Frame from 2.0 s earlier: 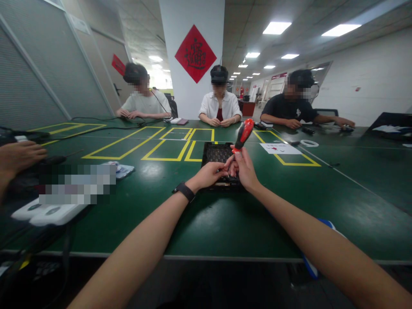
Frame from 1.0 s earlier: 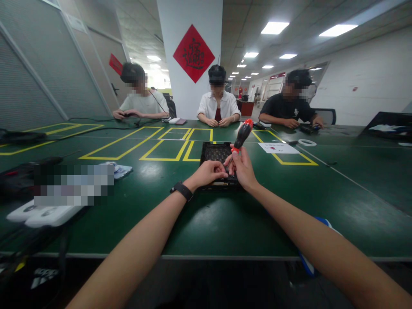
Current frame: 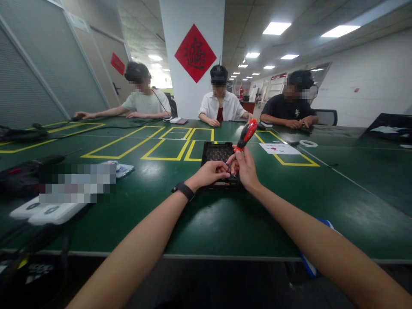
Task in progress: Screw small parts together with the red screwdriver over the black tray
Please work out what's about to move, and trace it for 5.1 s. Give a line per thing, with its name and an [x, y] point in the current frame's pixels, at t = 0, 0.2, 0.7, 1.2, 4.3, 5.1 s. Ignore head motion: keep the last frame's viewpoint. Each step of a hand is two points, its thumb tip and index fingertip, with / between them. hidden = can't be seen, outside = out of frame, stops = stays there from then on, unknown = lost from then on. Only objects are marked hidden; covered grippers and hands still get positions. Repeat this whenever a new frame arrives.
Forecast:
red and black screwdriver: [241, 144] [241, 144] [239, 144] [237, 146] [231, 139] [247, 155]
left hand: [230, 176]/[228, 175] [229, 176]/[226, 175] [230, 176]/[227, 174] [229, 174]/[227, 174] [225, 166]/[227, 167] [221, 164]/[226, 166]
right hand: [239, 152]/[234, 148] [239, 152]/[234, 147] [238, 153]/[233, 148] [237, 153]/[232, 147] [243, 133]/[246, 126] [238, 157]/[236, 153]

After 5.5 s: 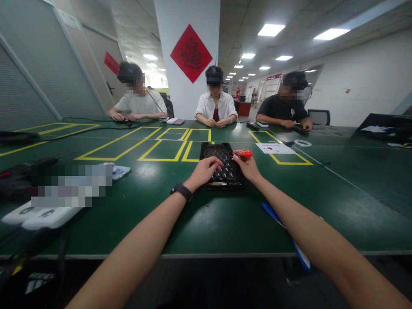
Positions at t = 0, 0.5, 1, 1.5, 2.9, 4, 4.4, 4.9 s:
left hand: [218, 164]/[222, 166] [218, 167]/[218, 161] [221, 168]/[221, 167] [220, 163]/[220, 166] [220, 165]/[219, 171] [221, 158]/[225, 178] stops
right hand: [235, 158]/[235, 153] [253, 147]/[247, 150] [254, 147]/[248, 152] [254, 148]/[249, 151] [230, 158]/[227, 157] [245, 149]/[238, 158] [241, 151]/[237, 159] [242, 152]/[236, 159]

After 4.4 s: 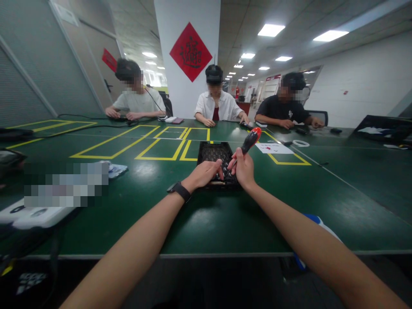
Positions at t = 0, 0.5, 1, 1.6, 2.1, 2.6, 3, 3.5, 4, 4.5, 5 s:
red and black screwdriver: [244, 149] [244, 149] [242, 150] [244, 151] [244, 150] [246, 152] [246, 149] [237, 146] [239, 146] [235, 145] [233, 146]
left hand: [221, 160]/[224, 178] [221, 160]/[223, 178] [223, 162]/[223, 180] [223, 163]/[223, 180] [223, 162]/[223, 180] [223, 162]/[223, 180] [231, 176]/[225, 173] [228, 173]/[228, 174] stops
right hand: [239, 150]/[234, 158] [239, 151]/[234, 158] [238, 151]/[232, 159] [240, 151]/[234, 158] [241, 150]/[235, 158] [244, 148]/[237, 157] [241, 149]/[235, 155] [239, 149]/[231, 149] stops

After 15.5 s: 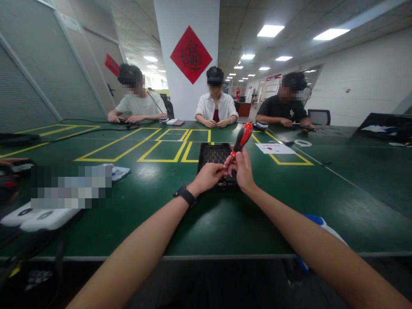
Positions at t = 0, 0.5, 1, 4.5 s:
red and black screwdriver: [238, 149] [180, 136] [188, 155] [195, 159]
black plastic tray: [218, 166] [218, 166] [219, 167] [324, 181]
left hand: [227, 174]/[228, 177] [182, 155]/[187, 157] [186, 164]/[186, 165] [197, 167]/[193, 174]
right hand: [238, 153]/[232, 149] [255, 151]/[251, 148] [237, 161]/[236, 161] [345, 207]/[360, 214]

